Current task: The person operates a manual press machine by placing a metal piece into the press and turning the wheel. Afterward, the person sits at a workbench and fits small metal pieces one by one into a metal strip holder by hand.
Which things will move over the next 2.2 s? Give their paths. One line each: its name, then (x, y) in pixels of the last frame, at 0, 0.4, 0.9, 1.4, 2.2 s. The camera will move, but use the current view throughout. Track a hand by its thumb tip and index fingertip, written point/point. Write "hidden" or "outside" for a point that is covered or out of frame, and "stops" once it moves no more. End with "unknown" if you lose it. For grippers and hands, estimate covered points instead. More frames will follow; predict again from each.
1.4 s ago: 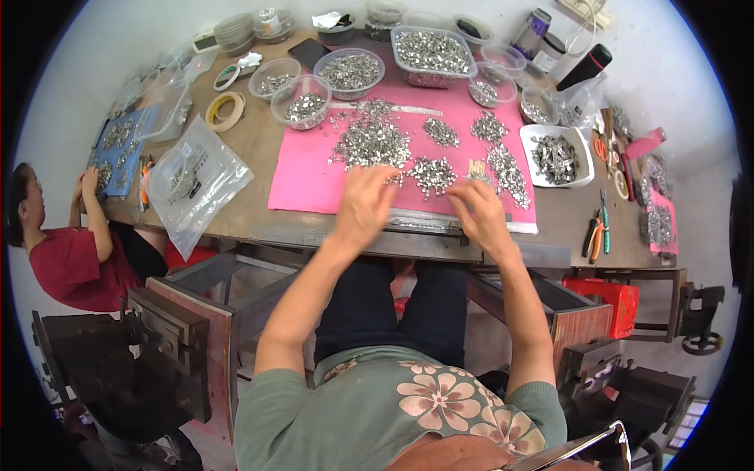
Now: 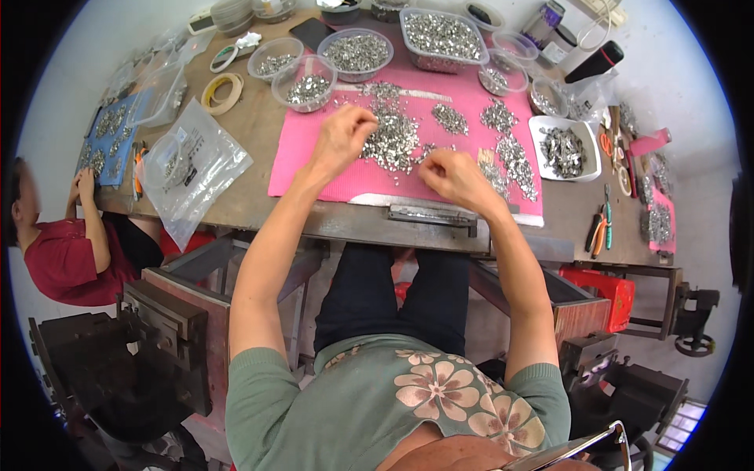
small silver metal piece: (377, 122) (407, 168) (381, 178) (387, 183) (413, 212)
small silver metal piece: hidden (424, 184) (421, 191) (419, 209) (425, 204)
left hand: (372, 125)/(372, 121) (400, 176)/(404, 169) (375, 182)/(378, 177) (380, 187)/(380, 183) (404, 213)/(404, 207)
right hand: (425, 172)/(427, 173) (428, 190)/(429, 185) (421, 188)/(426, 188) (422, 211)/(424, 209) (428, 203)/(428, 198)

